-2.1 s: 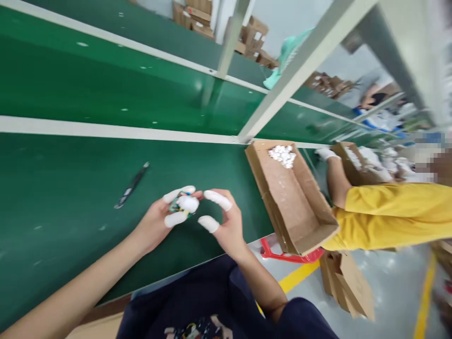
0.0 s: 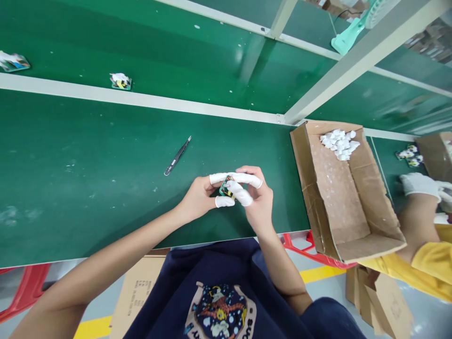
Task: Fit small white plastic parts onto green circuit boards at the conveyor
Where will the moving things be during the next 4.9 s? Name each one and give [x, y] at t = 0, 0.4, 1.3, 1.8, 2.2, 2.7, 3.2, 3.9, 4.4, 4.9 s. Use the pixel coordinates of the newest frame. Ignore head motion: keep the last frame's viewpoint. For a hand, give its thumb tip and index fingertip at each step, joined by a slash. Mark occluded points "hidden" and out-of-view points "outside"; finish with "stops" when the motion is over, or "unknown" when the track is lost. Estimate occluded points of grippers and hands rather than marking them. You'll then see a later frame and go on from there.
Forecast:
green circuit board with white top: [227, 189] [231, 194] [232, 209] [231, 207] [235, 211] [241, 167] [259, 100] [343, 108] stops
green circuit board with yellow transformer: [121, 82] [121, 82] [121, 82] [121, 82] [121, 82] [121, 82] [121, 82] [224, 185] [233, 186] [234, 183]
left hand: [238, 205]/[240, 181] [237, 211]/[241, 197] [220, 221]/[247, 209] [217, 219]/[230, 216] [229, 222]/[232, 217] [225, 182]/[244, 189] [222, 186]/[239, 193] [226, 188]/[228, 167] [224, 186]/[227, 176] [224, 187]/[227, 176]
right hand: [240, 187]/[237, 177] [239, 192]/[228, 178] [225, 231]/[221, 194] [230, 222]/[224, 191] [239, 207]/[229, 187] [239, 168]/[236, 152] [244, 102]/[253, 85] [225, 189]/[225, 174] [337, 146]/[339, 139] [340, 145]/[337, 141]

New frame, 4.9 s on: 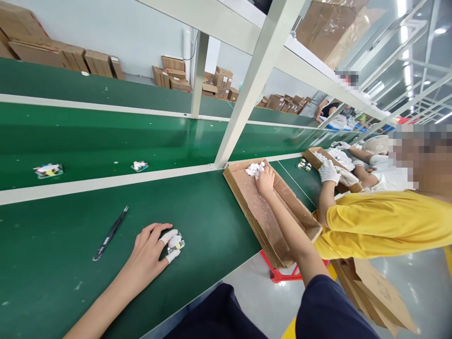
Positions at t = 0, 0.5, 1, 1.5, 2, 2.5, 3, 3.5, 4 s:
green circuit board with yellow transformer: [175, 243] [176, 242] [180, 239] [172, 251] [162, 257] [164, 256] [164, 256] [167, 254] [168, 255]
small white plastic part: hidden hidden [239, 186] [213, 249] [183, 249] [188, 248] stops
left hand: [174, 249]/[176, 236] [170, 248]/[173, 234] [173, 247]/[176, 234] [181, 255]/[180, 244] [185, 258]/[184, 245] [182, 258]/[183, 247] [181, 256]/[184, 251] [181, 255]/[180, 249] [176, 257]/[182, 248]
right hand: [261, 176]/[259, 173] [254, 179]/[255, 177] [240, 192]/[236, 191] [214, 254]/[209, 245] [186, 251]/[185, 245] [186, 256]/[189, 245] [181, 246]/[185, 246] [182, 251]/[185, 246] [184, 260]/[190, 250]

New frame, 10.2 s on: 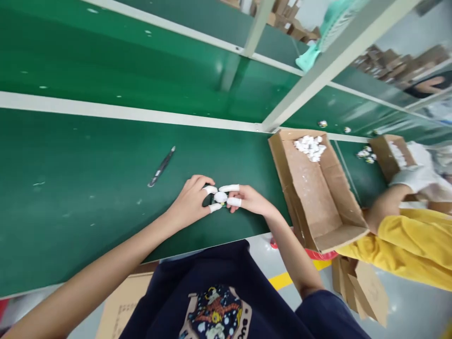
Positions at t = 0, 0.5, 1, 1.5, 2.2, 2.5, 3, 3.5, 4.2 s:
green circuit board with yellow transformer: [220, 199] [218, 202] [219, 198] [219, 200] [212, 196] [208, 196] [216, 196] stops
small white plastic part: [220, 197] [221, 199] [222, 197] [222, 199] [215, 194] [212, 194] [220, 199] stops
left hand: [216, 203]/[216, 194] [218, 197]/[217, 196] [222, 210]/[225, 189] [223, 219]/[223, 186] [217, 209]/[212, 183] [211, 206]/[207, 185] [218, 213]/[217, 185] [221, 214]/[220, 191] [217, 212]/[224, 190]
right hand: [225, 201]/[218, 193] [222, 209]/[219, 193] [221, 206]/[219, 183] [222, 207]/[222, 185] [217, 213]/[225, 185] [210, 201]/[214, 188] [219, 207]/[225, 191] [218, 209]/[222, 197] [226, 208]/[225, 178]

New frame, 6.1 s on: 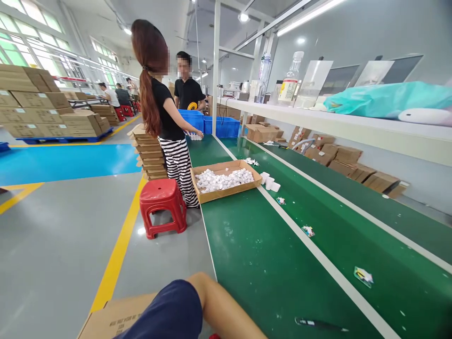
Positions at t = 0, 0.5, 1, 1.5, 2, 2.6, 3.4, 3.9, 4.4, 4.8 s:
white plastic charger shell: hidden hidden hidden [316, 207] [316, 207] [316, 207] [318, 217] [343, 229] outside outside

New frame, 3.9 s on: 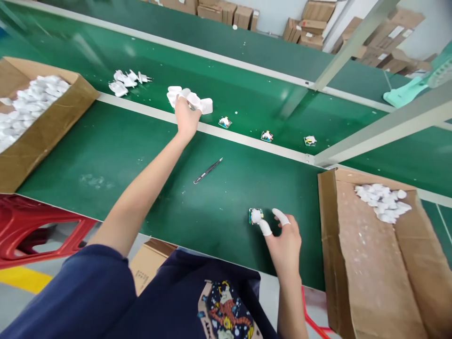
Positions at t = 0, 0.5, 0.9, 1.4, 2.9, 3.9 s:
green circuit board with yellow transformer: [255, 217] [252, 218] [268, 212] [288, 209] [257, 220] [262, 223]
white plastic charger shell: [183, 100] [197, 196] [187, 190] [249, 228] [266, 216] [278, 224]
left hand: [201, 109]/[193, 97] [240, 217]/[242, 178] [243, 197]/[247, 180] [257, 248]/[271, 213] [248, 241]/[262, 202] [255, 241]/[267, 210]
right hand: [261, 218]/[273, 210] [249, 217]/[254, 210] [273, 216]/[278, 206] [303, 229]/[317, 198] [252, 238]/[277, 205] [253, 235]/[270, 202]

